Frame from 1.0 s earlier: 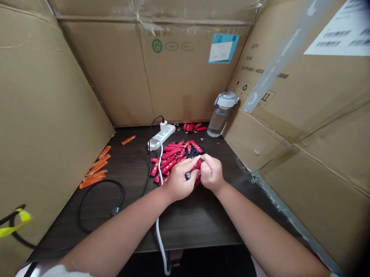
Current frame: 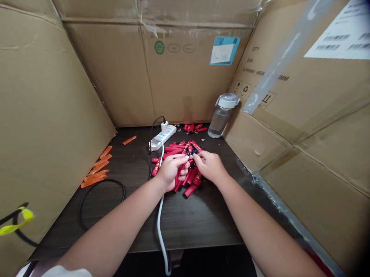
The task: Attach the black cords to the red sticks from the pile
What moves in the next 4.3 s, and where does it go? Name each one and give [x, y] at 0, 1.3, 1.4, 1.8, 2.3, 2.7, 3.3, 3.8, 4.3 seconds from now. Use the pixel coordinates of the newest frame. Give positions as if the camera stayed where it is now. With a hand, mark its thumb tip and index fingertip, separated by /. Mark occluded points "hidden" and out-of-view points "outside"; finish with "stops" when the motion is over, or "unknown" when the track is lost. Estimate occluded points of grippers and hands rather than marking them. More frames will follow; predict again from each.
left hand: [191, 157]/[190, 159] [194, 161]/[195, 158] [194, 160]/[194, 156] [193, 161]/[195, 156] [196, 165]/[198, 159] [193, 163]/[198, 159] [185, 159]/[185, 158] [186, 170]/[188, 147] [191, 165]/[194, 154]
right hand: [193, 156]/[195, 162] [194, 157]/[191, 154] [196, 156]/[193, 153] [194, 162]/[193, 162] [195, 164]/[197, 167] [198, 161]/[201, 166] [198, 150]/[197, 152] [186, 168]/[184, 164] [194, 159]/[191, 159]

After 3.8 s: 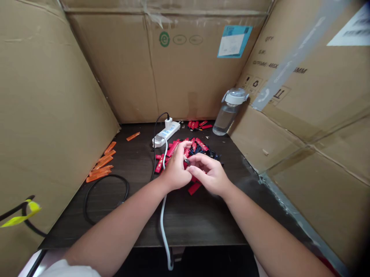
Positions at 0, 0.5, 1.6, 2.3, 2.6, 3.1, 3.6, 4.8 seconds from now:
red stick (lighter body): [186, 162] [192, 160] [202, 158] [201, 157] [194, 156] [188, 162] [193, 162] [192, 166]
left hand: [190, 167]/[192, 144] [195, 162]/[198, 152] [200, 163]/[204, 152] [199, 164]/[203, 150] [195, 161]/[196, 150] [194, 155]/[196, 158] [197, 164]/[193, 170] [197, 166]/[190, 176]
right hand: [190, 166]/[188, 161] [199, 156]/[195, 156] [207, 157]/[206, 164] [207, 154]/[204, 162] [209, 152]/[207, 159] [199, 149]/[201, 160] [198, 158]/[194, 161] [205, 162]/[197, 161]

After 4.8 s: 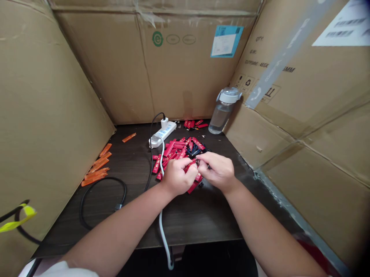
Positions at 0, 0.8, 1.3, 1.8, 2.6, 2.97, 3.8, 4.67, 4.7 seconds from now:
red stick (lighter body): [189, 165] [192, 155] [201, 147] [166, 153] [174, 163] [178, 164] [181, 171] [165, 157] [164, 158]
small black cord piece: hidden hidden hidden hidden [196, 153] [190, 160] [190, 162] hidden hidden
left hand: [194, 165]/[187, 175] [194, 155]/[193, 153] [200, 140]/[202, 141] [172, 155]/[169, 150] [177, 163]/[175, 162] [184, 167]/[180, 164] [182, 170]/[184, 171] [167, 157]/[166, 153] [167, 156]/[165, 153]
right hand: [202, 161]/[194, 160] [197, 146]/[192, 144] [202, 145]/[202, 144] [199, 150]/[198, 144] [199, 151]/[199, 151] [193, 162]/[193, 158] [194, 167]/[185, 168] [203, 157]/[200, 158] [203, 158]/[200, 159]

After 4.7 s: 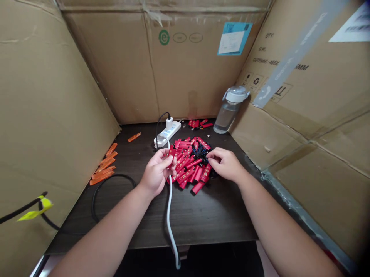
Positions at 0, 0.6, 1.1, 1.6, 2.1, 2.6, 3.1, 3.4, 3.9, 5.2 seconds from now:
red stick (lighter body): [172, 158] [175, 160] [176, 163] [184, 167] [186, 168] [186, 168] [187, 170] [183, 171] [167, 168] [168, 168]
small black cord piece: hidden hidden [204, 158] [195, 163] [196, 163] [196, 164] [195, 164] hidden hidden hidden
left hand: [175, 156]/[173, 153] [182, 160]/[178, 158] [184, 163]/[181, 160] [191, 169]/[189, 166] [192, 170]/[191, 167] [191, 170]/[190, 167] [191, 172]/[193, 168] [193, 171]/[185, 182] [178, 165]/[168, 179] [183, 167]/[169, 179]
right hand: [209, 158]/[207, 159] [204, 166]/[203, 163] [206, 159]/[206, 160] [200, 167]/[198, 166] [198, 168]/[198, 162] [199, 167]/[198, 168] [196, 167]/[197, 167] [201, 162]/[194, 167] [213, 158]/[215, 163] [212, 174]/[218, 177]

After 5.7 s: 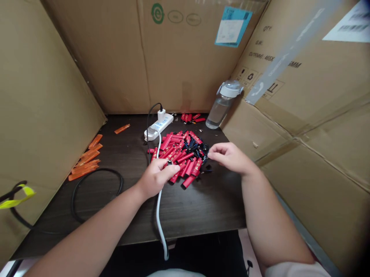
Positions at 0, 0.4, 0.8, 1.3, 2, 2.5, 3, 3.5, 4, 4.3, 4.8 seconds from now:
red stick (lighter body): [168, 165] [185, 179] [184, 183] [184, 185] [181, 192] [178, 190] [178, 190] [178, 187] [178, 189] [180, 191] [181, 193]
small black cord piece: [208, 155] [189, 175] [187, 182] [187, 184] [187, 192] [185, 191] [185, 190] [186, 188] [187, 189] [187, 194] [186, 194]
left hand: [180, 166]/[168, 179] [192, 189]/[177, 191] [192, 194]/[195, 197] [192, 194]/[196, 198] [189, 200]/[175, 201] [188, 196]/[175, 199] [188, 198]/[176, 201] [190, 198]/[180, 201] [192, 198]/[184, 203] [193, 204]/[193, 207] [191, 203]/[196, 205]
right hand: [206, 158]/[209, 161] [189, 179]/[188, 176] [190, 184]/[188, 181] [190, 189]/[187, 183] [191, 197]/[189, 188] [189, 193]/[185, 189] [189, 193]/[185, 191] [190, 190]/[181, 189] [190, 194]/[183, 189] [191, 198]/[184, 195] [193, 199]/[188, 193]

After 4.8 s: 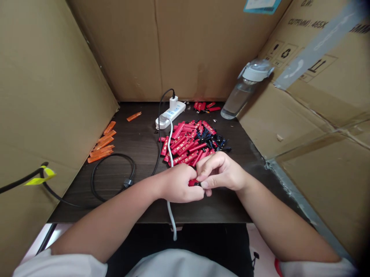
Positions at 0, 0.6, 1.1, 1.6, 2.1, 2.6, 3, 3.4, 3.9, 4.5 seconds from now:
red stick (lighter body): [193, 182] [182, 157] [140, 135] [140, 134] [135, 138] stops
red stick (lighter body): hidden hidden hidden hidden hidden hidden [185, 143] [187, 161] [188, 161] [192, 157]
left hand: [202, 193]/[207, 195] [190, 160]/[183, 154] [141, 138]/[138, 138] [141, 135]/[138, 131] [179, 132]/[176, 130] [179, 127]/[175, 125] [192, 145]/[189, 147] [197, 162]/[187, 168] [196, 162]/[186, 167] [205, 155]/[203, 162]
right hand: [206, 189]/[201, 182] [202, 164]/[200, 163] [204, 146]/[204, 151] [205, 146]/[203, 151] [204, 147]/[202, 151] [208, 144]/[207, 150] [219, 137]/[216, 138] [224, 144]/[222, 145] [218, 167]/[217, 166] [207, 158]/[203, 160]

